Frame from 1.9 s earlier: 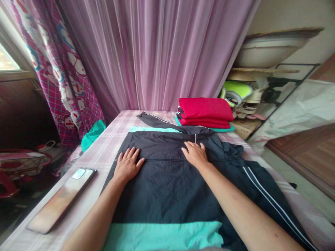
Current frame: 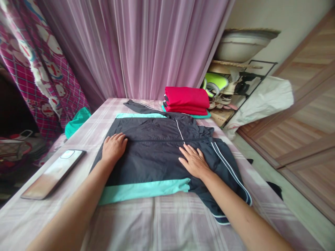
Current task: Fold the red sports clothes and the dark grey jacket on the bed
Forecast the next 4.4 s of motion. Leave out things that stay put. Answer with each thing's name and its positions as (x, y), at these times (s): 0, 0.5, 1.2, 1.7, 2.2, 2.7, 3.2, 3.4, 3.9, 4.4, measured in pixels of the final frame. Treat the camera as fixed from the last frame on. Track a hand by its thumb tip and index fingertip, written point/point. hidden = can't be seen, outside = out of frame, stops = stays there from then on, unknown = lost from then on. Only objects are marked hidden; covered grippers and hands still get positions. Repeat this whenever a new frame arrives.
left hand: (128, 139)/(127, 136) (152, 169)/(151, 156) (118, 173)/(115, 161) (116, 176)/(119, 168) (116, 173)/(114, 163) stops
right hand: (180, 158)/(179, 148) (165, 167)/(166, 154) (175, 172)/(174, 160) stops

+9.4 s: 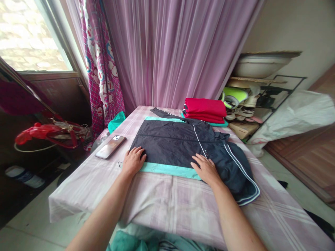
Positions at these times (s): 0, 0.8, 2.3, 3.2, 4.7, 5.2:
right hand: (193, 163)/(191, 157) (193, 163)/(192, 158) (219, 154)/(220, 151) (239, 158)/(236, 158) (233, 159)/(236, 161) unknown

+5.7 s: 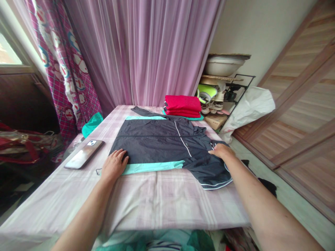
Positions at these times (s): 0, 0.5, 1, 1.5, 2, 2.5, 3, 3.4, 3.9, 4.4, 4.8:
left hand: (127, 157)/(126, 152) (129, 157)/(126, 151) (130, 157)/(127, 151) (130, 157)/(126, 151) (129, 158)/(127, 152) (129, 158)/(128, 152) (165, 153)/(161, 145) (142, 155)/(139, 147) (130, 156)/(126, 148) stops
right hand: (208, 151)/(212, 151) (191, 143)/(193, 136) (185, 162)/(184, 164) (190, 168)/(201, 177) (171, 153)/(171, 147) (172, 153)/(172, 147) (169, 155)/(171, 147) (170, 154)/(171, 147) (171, 154)/(171, 147) stops

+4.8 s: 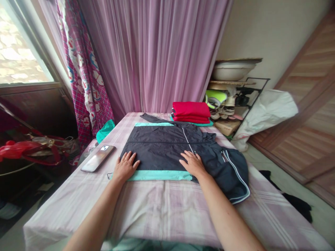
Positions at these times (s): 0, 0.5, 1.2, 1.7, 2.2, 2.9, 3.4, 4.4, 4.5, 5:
dark grey jacket with turquoise panels: (172, 149) (173, 149) (172, 147) (173, 141) (173, 142) (172, 147) (169, 147) (170, 144) (170, 145) (171, 147)
left hand: (139, 161)/(136, 153) (138, 160)/(136, 153) (129, 168)/(131, 169) (134, 143)/(132, 141) (127, 151)/(122, 152) (124, 156)/(120, 153) (122, 158)/(118, 156) (122, 153)/(117, 152) (122, 153)/(117, 152) (125, 153)/(119, 150)
right hand: (181, 160)/(180, 154) (223, 158)/(229, 157) (233, 146)/(234, 149) (204, 117)/(205, 115) (215, 157)/(216, 161) (216, 155)/(214, 150) (185, 136)/(186, 136) (220, 155)/(222, 154) (221, 158)/(223, 159) (218, 161)/(217, 157)

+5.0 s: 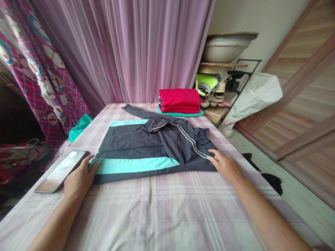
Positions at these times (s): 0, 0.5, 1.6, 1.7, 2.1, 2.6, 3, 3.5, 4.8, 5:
left hand: (98, 161)/(92, 156) (99, 164)/(95, 158) (144, 176)/(145, 161) (151, 179)/(152, 165) (150, 138)/(150, 133) (145, 127)/(145, 126) (108, 122)/(107, 118) (97, 173)/(102, 168) (132, 158)/(128, 150) (132, 159)/(128, 150)
right hand: (209, 157)/(207, 152) (191, 155)/(186, 146) (177, 169)/(173, 156) (176, 172)/(171, 160) (200, 155)/(198, 148) (200, 158)/(199, 149) (203, 159)/(201, 158) (205, 161)/(200, 161) (161, 154)/(162, 146) (184, 157)/(182, 149)

